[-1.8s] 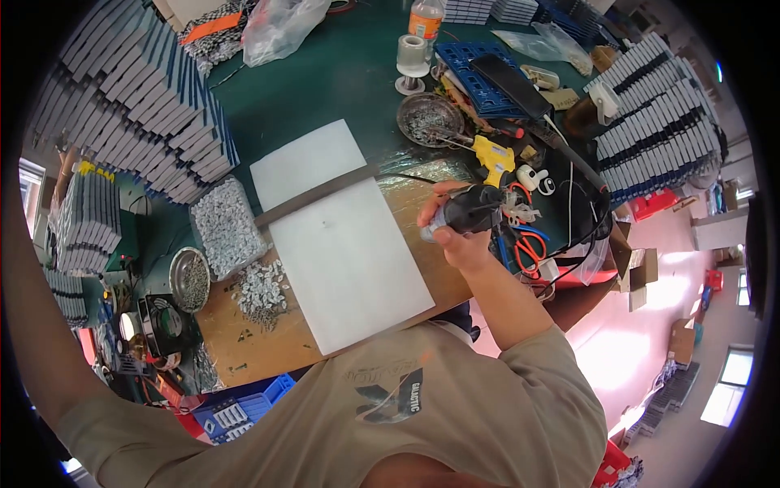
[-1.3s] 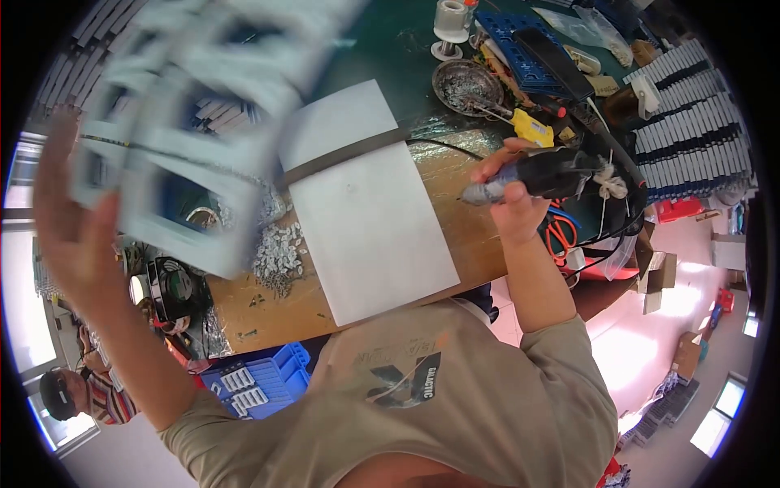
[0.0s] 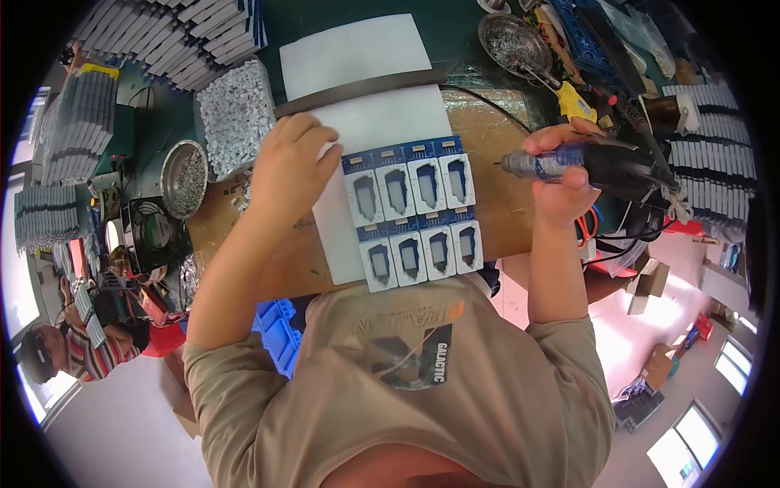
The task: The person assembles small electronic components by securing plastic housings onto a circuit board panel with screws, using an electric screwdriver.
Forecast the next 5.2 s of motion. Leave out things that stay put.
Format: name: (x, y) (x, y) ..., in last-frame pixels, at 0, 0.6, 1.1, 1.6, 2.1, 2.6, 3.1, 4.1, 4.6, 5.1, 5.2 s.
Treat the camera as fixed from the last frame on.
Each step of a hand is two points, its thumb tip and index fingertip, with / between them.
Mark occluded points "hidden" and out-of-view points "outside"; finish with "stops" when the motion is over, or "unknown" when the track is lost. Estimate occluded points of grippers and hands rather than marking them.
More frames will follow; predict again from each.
blue circuit board panel with white housings: (412, 212) (412, 212) (412, 213) (412, 211) (373, 188) (384, 194) stops
left hand: (333, 152)/(330, 142) (296, 226)/(288, 216) (368, 263)/(353, 265) (362, 251)/(346, 255) (309, 152)/(306, 144) (330, 154)/(327, 141) (351, 278)/(344, 247) (347, 274)/(331, 232) stops
right hand: (576, 178)/(571, 114) (585, 181)/(575, 113) (579, 185)/(574, 113) (583, 186)/(574, 114) (587, 182)/(577, 114) (596, 177)/(584, 111) (594, 174)/(583, 108) (607, 192)/(589, 108) (580, 198)/(577, 109) (592, 186)/(574, 110) (591, 187)/(576, 110)

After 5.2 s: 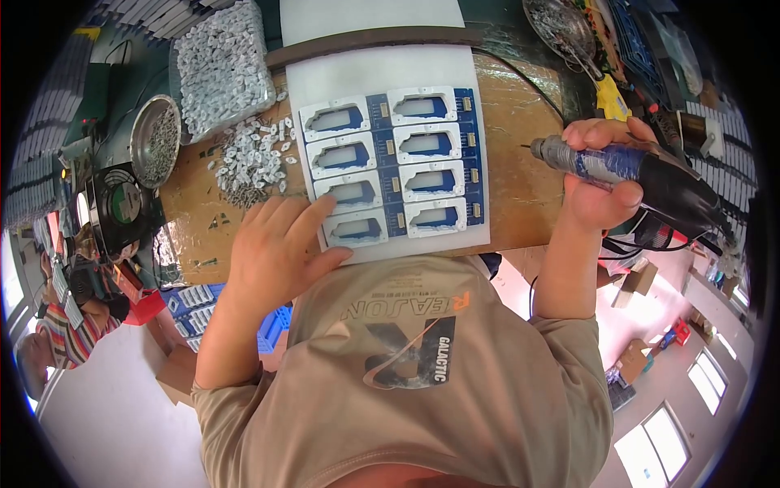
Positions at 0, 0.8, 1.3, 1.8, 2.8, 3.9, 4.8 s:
black and blue electric screwdriver: (636, 176) (637, 168) (638, 166) (637, 162) (635, 166) (635, 138) (606, 38)
left hand: (338, 253)/(331, 200) (272, 224)/(260, 199) (254, 216)/(250, 208) (263, 209)/(263, 202) (285, 193)/(279, 188) (319, 154)/(317, 143) (420, 96)/(420, 89)
right hand: (637, 204)/(629, 113) (653, 217)/(643, 117) (657, 208)/(641, 119) (655, 207)/(638, 117) (651, 213)/(641, 116) (634, 155)/(618, 85) (602, 79)/outside

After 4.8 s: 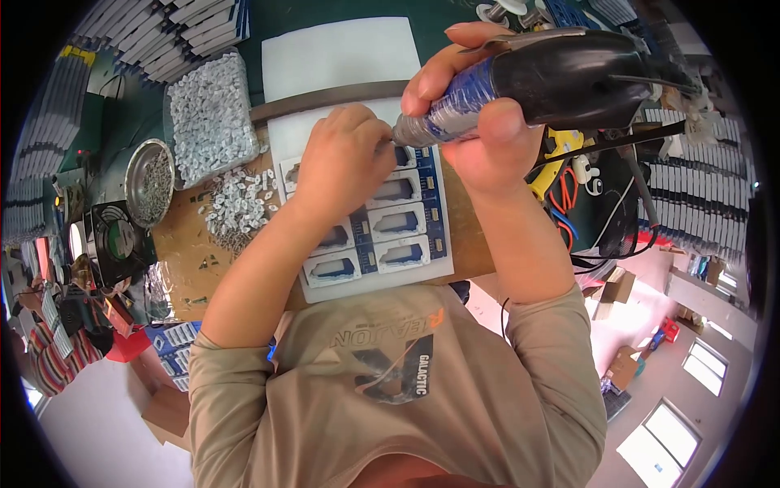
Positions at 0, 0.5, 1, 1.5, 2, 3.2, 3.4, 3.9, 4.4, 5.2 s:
black and blue electric screwdriver: (524, 88) (473, 87) (446, 66) (453, 65) (455, 72) (486, 99) (554, 131) (556, 163) (555, 163) (571, 165)
left hand: (383, 146)/(383, 141) (389, 151)/(381, 150) (391, 143)/(385, 144) (394, 145)/(388, 146) (391, 144)/(387, 146) (391, 144)/(383, 138) (345, 144)/(341, 131) (255, 189)/(250, 186) (267, 186)/(263, 180) (406, 171)/(408, 162)
right hand: (509, 132)/(445, 26) (449, 126)/(410, 43) (408, 102)/(398, 49) (571, 92)/(401, 20) (568, 97)/(405, 35) (520, 161)/(412, 39) (596, 195)/(506, 61) (583, 209)/(528, 111) (572, 207)/(524, 105) (601, 253)/(485, 77)

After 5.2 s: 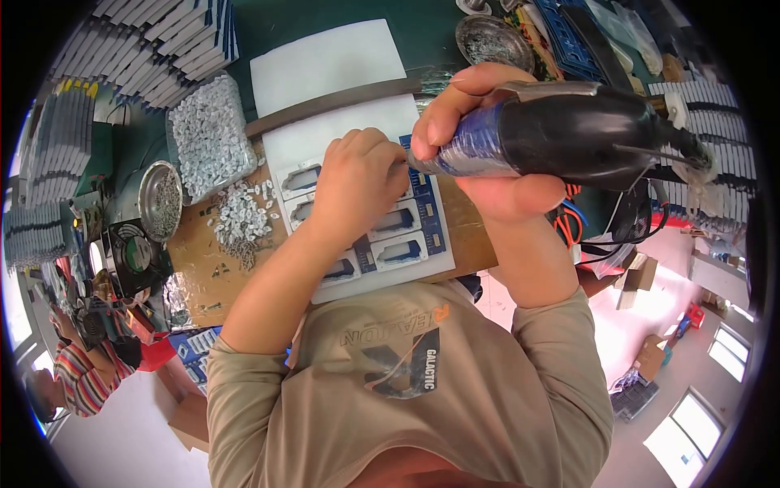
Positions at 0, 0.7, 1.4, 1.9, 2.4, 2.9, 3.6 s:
black and blue electric screwdriver: (536, 139) (496, 121) (461, 108) (538, 144) (538, 146) (534, 142) (457, 132)
left hand: (398, 170)/(399, 160) (398, 171)/(396, 160) (399, 174)/(393, 153) (349, 174)/(344, 166) (264, 204)/(261, 197) (264, 200)/(258, 193) (355, 180)/(354, 174)
right hand: (579, 232)/(440, 65) (515, 196)/(399, 78) (427, 188)/(388, 90) (585, 228)/(480, 78) (569, 191)/(494, 94) (563, 186)/(490, 92) (507, 219)/(359, 67)

